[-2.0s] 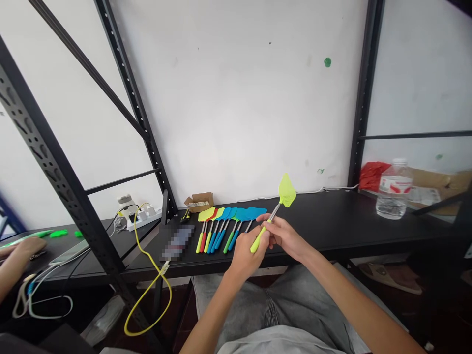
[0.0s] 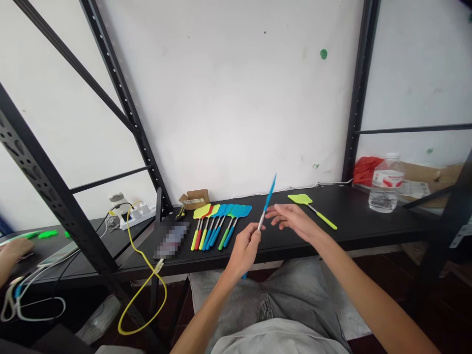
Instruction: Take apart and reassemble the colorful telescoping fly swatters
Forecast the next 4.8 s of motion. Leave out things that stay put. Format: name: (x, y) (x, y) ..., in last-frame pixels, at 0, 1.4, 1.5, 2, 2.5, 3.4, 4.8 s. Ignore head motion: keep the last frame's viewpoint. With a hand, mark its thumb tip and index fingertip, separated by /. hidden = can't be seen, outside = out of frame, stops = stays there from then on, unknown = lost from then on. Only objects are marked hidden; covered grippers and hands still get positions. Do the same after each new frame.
blue mesh fly swatter head: (271, 193) (291, 186) (288, 189) (278, 196) (273, 197) (264, 199) (299, 179)
blue-grip telescoping swatter handle: (252, 246) (247, 252) (249, 253) (249, 254) (252, 253) (245, 259) (258, 243)
left hand: (259, 232)/(265, 231) (260, 232)/(252, 249) (260, 232)/(253, 249) (261, 233)/(254, 250) (263, 233)/(260, 250) (255, 227)/(258, 244) (267, 238)/(269, 242)
right hand: (276, 206)/(269, 212) (277, 202)/(271, 203) (272, 205)/(266, 207) (278, 200)/(278, 205) (266, 208)/(265, 208) (258, 220)/(257, 216) (285, 199)/(284, 199)

